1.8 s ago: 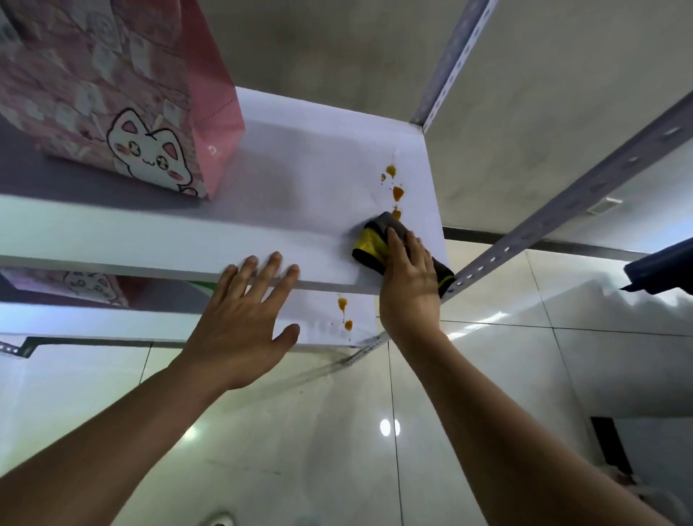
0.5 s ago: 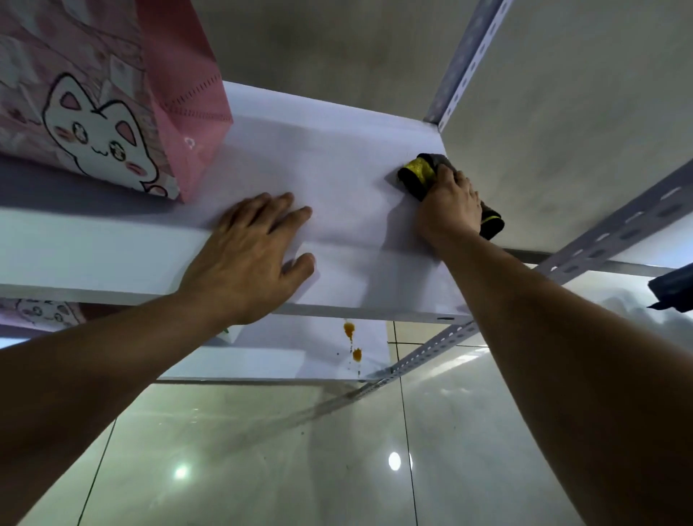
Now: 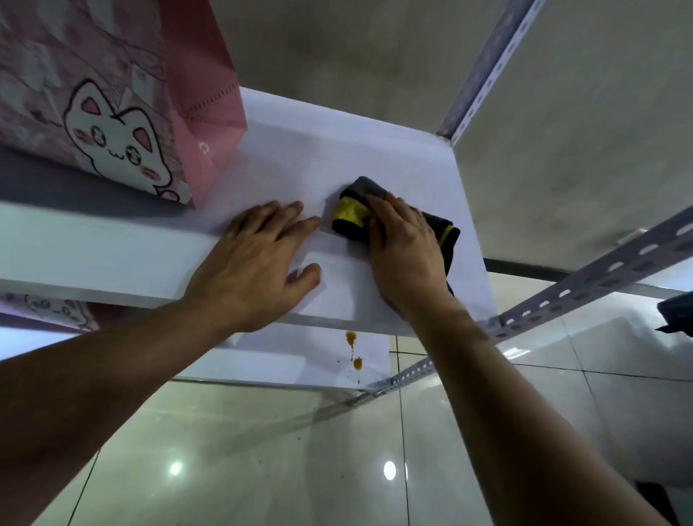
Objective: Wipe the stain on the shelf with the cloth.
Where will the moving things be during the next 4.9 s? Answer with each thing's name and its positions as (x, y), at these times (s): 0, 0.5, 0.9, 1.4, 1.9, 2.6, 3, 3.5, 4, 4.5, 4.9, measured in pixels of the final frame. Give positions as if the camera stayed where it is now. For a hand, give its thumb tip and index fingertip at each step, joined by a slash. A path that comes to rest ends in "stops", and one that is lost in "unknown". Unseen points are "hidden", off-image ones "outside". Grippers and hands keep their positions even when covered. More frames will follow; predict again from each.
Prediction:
gray and yellow cloth: (390, 221) (414, 192) (403, 235) (380, 222) (426, 207) (401, 303) (403, 331) (391, 385) (347, 371) (369, 336) (348, 310)
left hand: (313, 266)/(310, 219) (315, 266)/(311, 219) (315, 266)/(310, 219) (315, 266)/(307, 219) (315, 267)/(310, 217) (316, 267)/(311, 218) (302, 262)/(306, 237) (319, 368)/(335, 344) (297, 361)/(303, 340) stops
right hand: (373, 218)/(370, 194) (401, 193)/(398, 169) (397, 229)/(393, 201) (366, 223)/(362, 193) (413, 208)/(410, 183) (390, 323)/(382, 279) (406, 352)/(389, 312) (389, 395)/(384, 369) (349, 382)/(342, 349) (360, 337)/(367, 313) (339, 308)/(341, 291)

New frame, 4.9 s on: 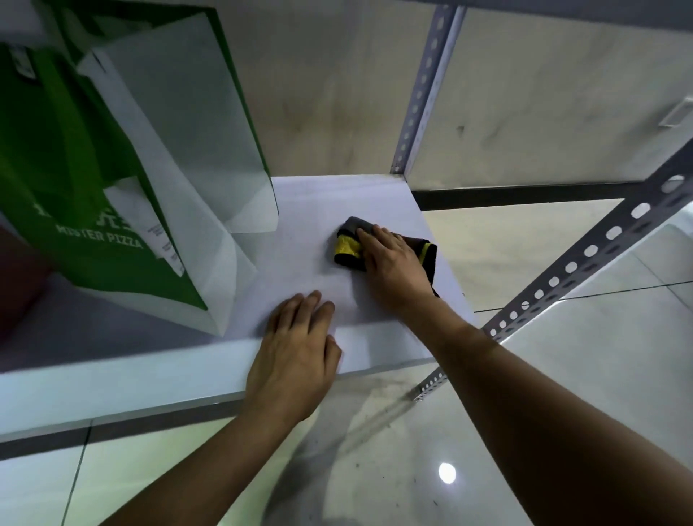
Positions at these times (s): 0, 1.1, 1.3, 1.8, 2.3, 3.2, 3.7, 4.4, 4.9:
gray and yellow cloth: (383, 249) (389, 281) (408, 252) (425, 287) (425, 267) (382, 331) (393, 380) hidden hidden
left hand: (328, 336)/(323, 310) (327, 336)/(320, 308) (325, 337)/(320, 307) (328, 337)/(321, 308) (326, 336)/(322, 308) (338, 317)/(321, 310) (372, 376)/(377, 358) unknown
right hand: (371, 248)/(365, 227) (381, 291)/(367, 263) (398, 254)/(391, 227) (418, 301)/(409, 266) (415, 278)/(410, 241) (367, 355)/(361, 321) (418, 373)/(414, 329) unknown

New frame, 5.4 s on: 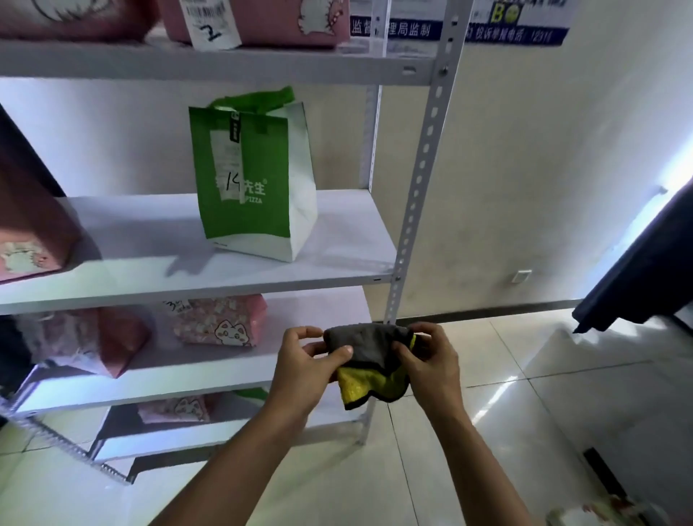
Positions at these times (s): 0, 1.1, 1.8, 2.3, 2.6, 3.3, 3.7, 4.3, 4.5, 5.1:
gray and yellow cloth: (370, 360) (348, 252) (365, 226) (367, 227) (364, 229) (363, 212) (356, 212) (349, 205) (350, 199) (350, 194)
left hand: (351, 348)/(326, 331) (331, 248)/(327, 242) (357, 239)/(341, 221) (354, 259)/(355, 248) (357, 268)/(357, 250) (355, 253)/(352, 235) (353, 253)/(349, 234) (339, 257)/(337, 238) stops
right hand: (395, 344)/(405, 328) (382, 262)/(377, 257) (428, 231)/(423, 234) (394, 221)/(389, 220) (395, 220)/(384, 217) (442, 242)/(431, 232) (436, 261)/(426, 254) (339, 224)/(339, 220) (341, 216)/(345, 213) (345, 215)/(348, 202)

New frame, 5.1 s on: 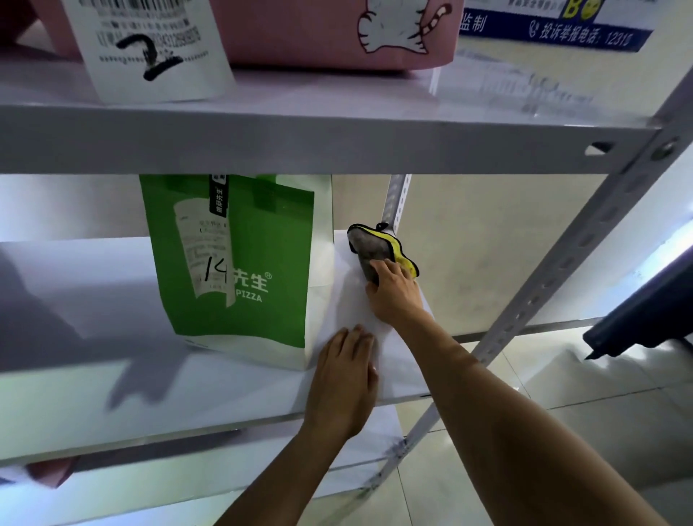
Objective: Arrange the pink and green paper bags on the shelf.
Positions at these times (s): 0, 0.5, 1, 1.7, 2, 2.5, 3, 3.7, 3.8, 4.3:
left hand: (370, 359)/(368, 327) (367, 384)/(367, 382) (331, 499)/(334, 471) outside unknown
right hand: (371, 283)/(374, 261) (398, 364)/(393, 341) (386, 464)/(379, 427) outside unknown

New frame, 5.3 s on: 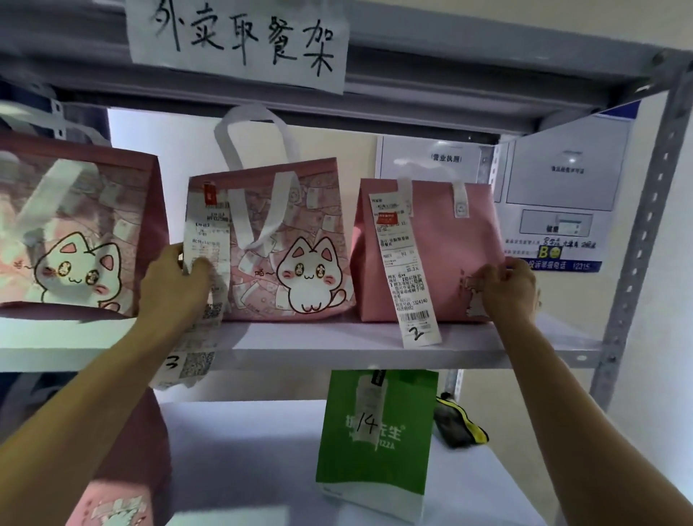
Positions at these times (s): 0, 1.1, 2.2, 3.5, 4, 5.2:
pink patterned cat bag with receipt marked 3: (271, 243) (367, 245) (367, 246) (374, 241) (377, 243) (494, 251)
plain pink bag with receipt marked 2: (429, 252) (558, 239) (546, 238) (242, 240) (228, 244) (244, 244)
left hand: (202, 257)/(195, 246) (306, 258)/(304, 246) (321, 251)/(315, 230) (122, 260)/(121, 227) (216, 274)/(214, 224) (336, 306)/(325, 258)
right hand: (490, 270)/(489, 269) (676, 262)/(665, 257) (680, 270)/(664, 265) (303, 257)/(297, 245) (349, 247)/(356, 241) (548, 270)/(542, 263)

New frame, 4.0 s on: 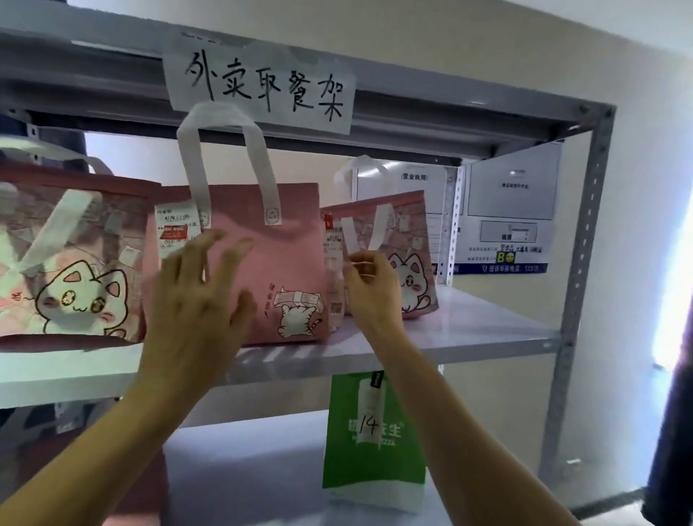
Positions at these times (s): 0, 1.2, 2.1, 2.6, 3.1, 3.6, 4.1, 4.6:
pink patterned cat bag with receipt marked 3: (381, 258) (469, 260) (420, 265) (418, 264) (415, 264) (411, 263) (404, 264) (394, 271)
plain pink bag with receipt marked 2: (238, 265) (267, 265) (267, 266) (264, 267) stops
left hand: (245, 294)/(242, 248) (344, 316)/(330, 273) (254, 325)/(253, 283) unknown
right hand: (354, 263)/(359, 257) (513, 274)/(507, 268) (467, 276)/(464, 271) unknown

